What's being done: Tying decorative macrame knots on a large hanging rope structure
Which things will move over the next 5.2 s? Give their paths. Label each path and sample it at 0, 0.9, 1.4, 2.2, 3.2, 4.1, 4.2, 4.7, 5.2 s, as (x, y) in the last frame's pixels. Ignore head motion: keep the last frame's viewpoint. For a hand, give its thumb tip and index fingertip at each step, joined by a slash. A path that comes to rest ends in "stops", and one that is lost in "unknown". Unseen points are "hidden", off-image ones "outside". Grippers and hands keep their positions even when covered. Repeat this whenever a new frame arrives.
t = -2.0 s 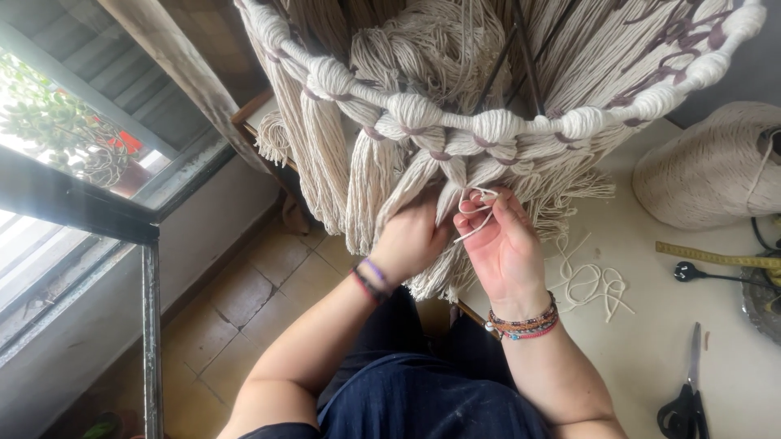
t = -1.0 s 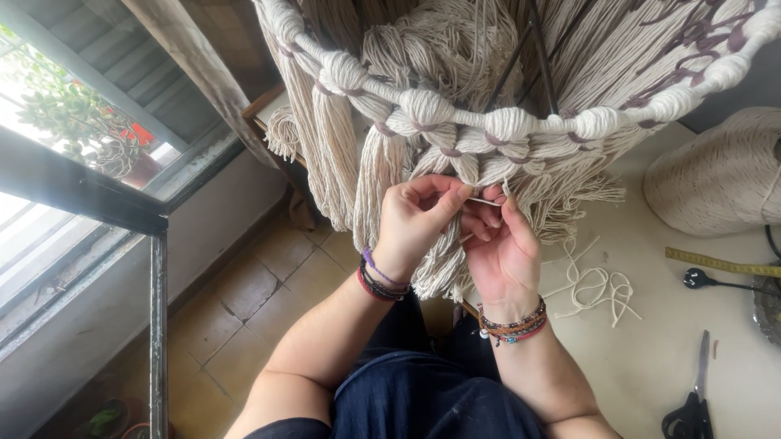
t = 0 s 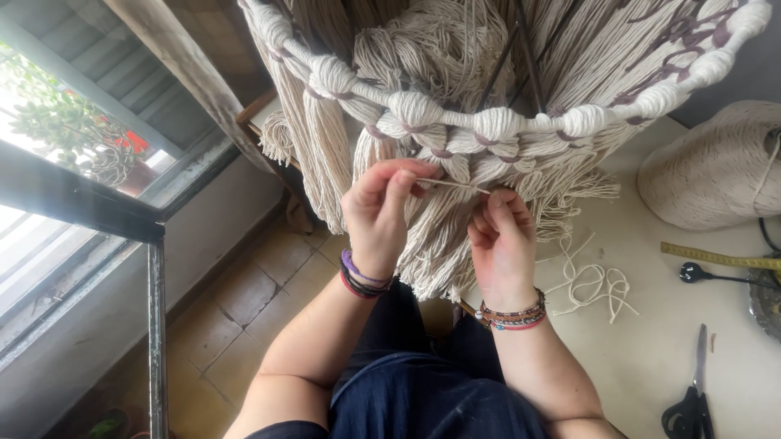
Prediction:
left hand: (408, 164)/(428, 173) (399, 146)/(390, 149) (454, 223)/(430, 189) (452, 183)/(439, 181) (427, 174)/(429, 179) (420, 208)/(430, 206) (421, 224)/(426, 221) (435, 246)/(432, 238) (432, 248)/(425, 237)
right hand: (491, 193)/(494, 205) (498, 191)/(512, 206) (496, 202)/(484, 199) (465, 217)/(472, 209) (468, 213)/(458, 194) (473, 218)/(458, 190) (472, 219)/(455, 189) (469, 214)/(456, 193) (474, 211)/(458, 193)

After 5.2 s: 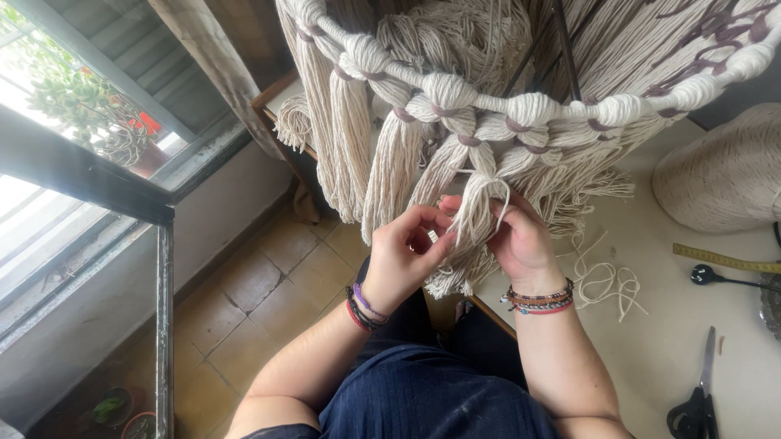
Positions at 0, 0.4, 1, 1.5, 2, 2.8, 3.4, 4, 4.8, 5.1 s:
left hand: (452, 235)/(445, 225) (444, 230)/(440, 230) (422, 219)/(420, 218) (433, 231)/(429, 221) (452, 171)/(451, 159) (441, 160)/(445, 167) (434, 163)/(445, 167) (456, 198)/(455, 193) (447, 200)/(446, 195) (453, 209)/(446, 192)

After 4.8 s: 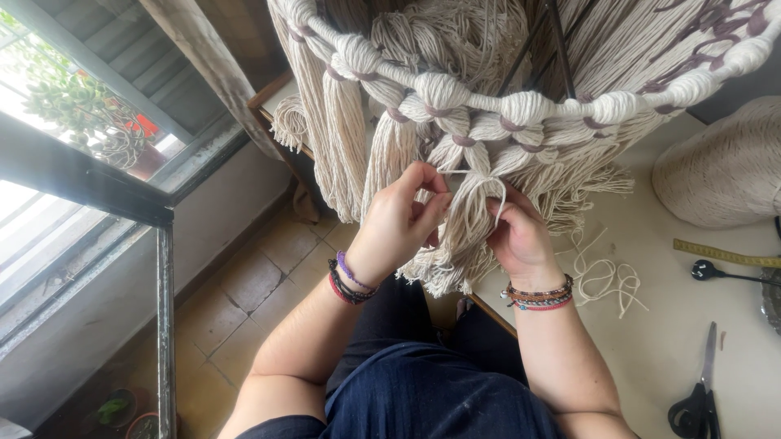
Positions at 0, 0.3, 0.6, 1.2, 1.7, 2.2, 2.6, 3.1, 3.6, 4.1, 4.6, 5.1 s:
left hand: (442, 200)/(441, 195) (448, 209)/(441, 191) (450, 210)/(442, 191) (435, 209)/(442, 203) (434, 224)/(440, 221) (455, 242)/(449, 231) (473, 254)/(470, 246) (456, 168)/(452, 163) (469, 172)/(454, 173) (453, 163)/(444, 168) (459, 171)/(455, 169) (456, 164)/(458, 169)
right hand: (489, 202)/(479, 177) (491, 203)/(480, 177) (490, 202)/(479, 176) (489, 200)/(479, 175) (481, 201)/(469, 178) (484, 210)/(473, 175) (456, 223)/(462, 183) (500, 200)/(481, 192) (497, 200)/(457, 195) stops

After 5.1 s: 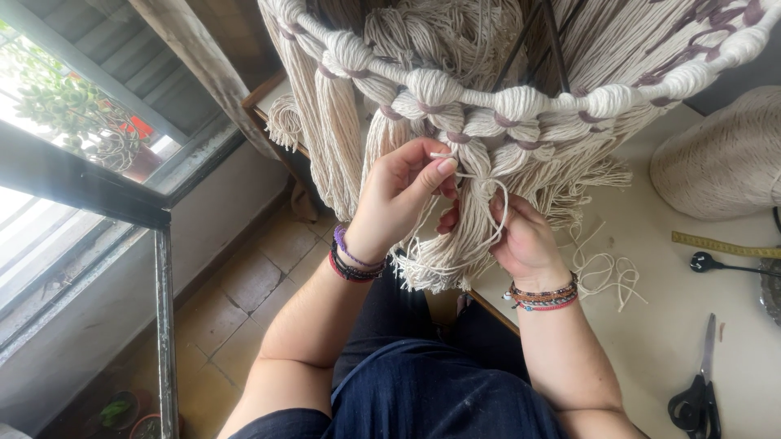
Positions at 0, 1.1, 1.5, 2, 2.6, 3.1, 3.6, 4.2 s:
large cream macrame hanging on a hoop: (500, 95) (501, 97) (500, 94) (498, 94) (491, 92) (482, 86) (502, 98) (497, 92)
left hand: (452, 161)/(455, 165) (466, 205)/(462, 202) (454, 212)/(450, 208) (450, 232)/(442, 218) (455, 217)/(464, 212) (459, 239)/(438, 196) (381, 192)/(359, 171) (410, 158)/(417, 138)
right hand: (491, 199)/(455, 196) (486, 192)/(471, 191) (486, 195)/(474, 182) (458, 223)/(457, 208) (492, 263)/(499, 243) (449, 244)/(471, 248) (491, 253)/(496, 235) (481, 192)/(492, 173)

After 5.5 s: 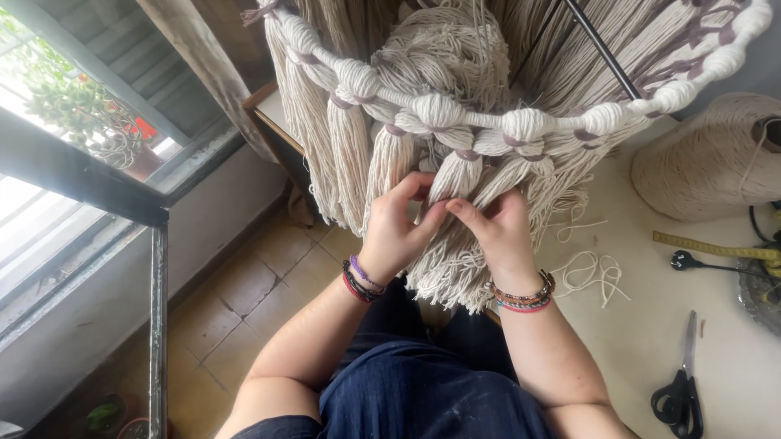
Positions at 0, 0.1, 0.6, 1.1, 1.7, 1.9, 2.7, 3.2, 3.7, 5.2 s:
left hand: (447, 204)/(440, 183) (439, 198)/(434, 184) (456, 194)/(447, 178) (437, 192)/(435, 182) (459, 186)/(450, 163) (457, 187)/(447, 166) (445, 180)/(449, 167) (385, 213)/(381, 201) (378, 243)/(357, 222) (482, 195)/(470, 203)
right hand: (442, 198)/(461, 168) (447, 189)/(469, 165) (482, 191)/(490, 179) (464, 186)/(474, 162) (461, 190)/(473, 171) (463, 189)/(470, 172) (493, 195)/(475, 193) (463, 223)/(477, 250) (520, 267)/(502, 280) (483, 211)/(502, 205)

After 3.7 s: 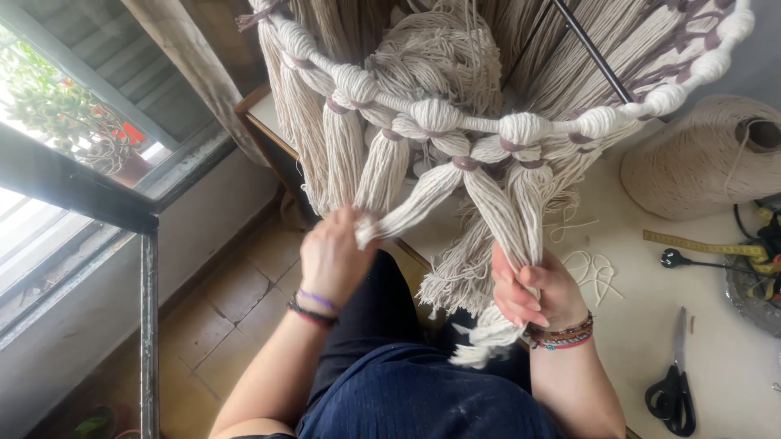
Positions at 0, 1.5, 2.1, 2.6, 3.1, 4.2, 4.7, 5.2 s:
left hand: (376, 245)/(355, 223) (483, 196)/(471, 204) (500, 196)/(489, 228) (469, 183)/(469, 213) (483, 234)/(469, 224) (459, 264)/(459, 239) (500, 197)/(493, 194) (453, 285)/(466, 285)
right hand: (521, 267)/(504, 281) (482, 212)/(501, 206) (464, 278)/(482, 265) (517, 240)/(512, 213) (493, 205)/(494, 172) (456, 213)/(479, 209) (449, 265)/(472, 245) (514, 234)/(534, 203)

